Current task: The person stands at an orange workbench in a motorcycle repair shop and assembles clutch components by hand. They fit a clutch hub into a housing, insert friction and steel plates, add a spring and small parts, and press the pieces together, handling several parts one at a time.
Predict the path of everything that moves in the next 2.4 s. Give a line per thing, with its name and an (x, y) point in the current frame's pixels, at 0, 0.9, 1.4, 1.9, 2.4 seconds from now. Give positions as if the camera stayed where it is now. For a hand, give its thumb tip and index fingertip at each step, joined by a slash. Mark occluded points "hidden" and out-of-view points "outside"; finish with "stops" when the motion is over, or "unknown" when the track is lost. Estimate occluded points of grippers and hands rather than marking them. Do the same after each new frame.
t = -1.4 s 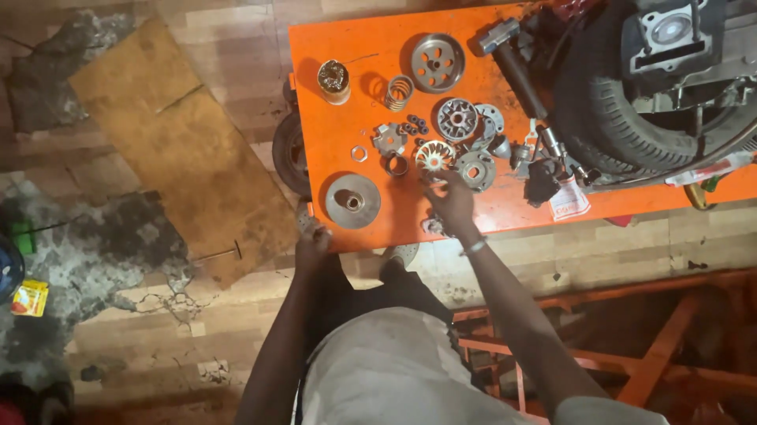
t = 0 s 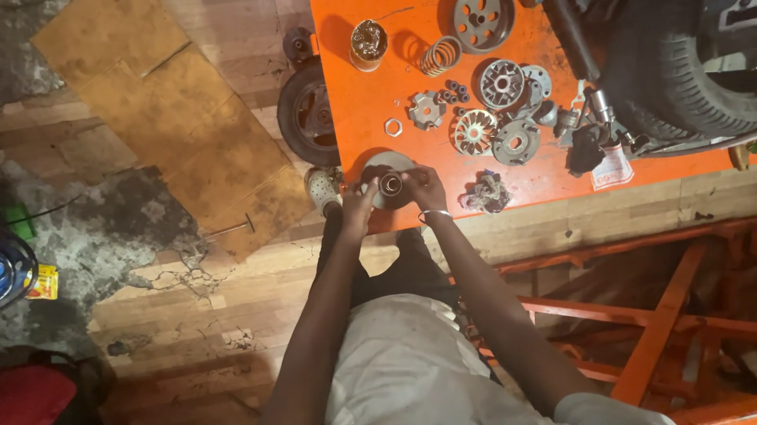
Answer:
round steel clutch pulley with hub: (389, 181) (379, 180) (383, 184) (438, 214) (422, 238)
short metal sleeve collar: (390, 184) (380, 184) (384, 188) (485, 221) (472, 246)
crumpled greasy rag: (486, 192) (486, 192) (486, 192) (486, 192) (463, 204)
left hand: (376, 179)/(371, 178) (367, 177)/(350, 179) (369, 185)/(355, 186) (463, 282)/(417, 176) (381, 237)/(404, 203)
right hand: (404, 175)/(414, 164) (392, 179)/(400, 173) (392, 181)/(405, 178) (458, 193)/(439, 185) (473, 211)/(471, 200)

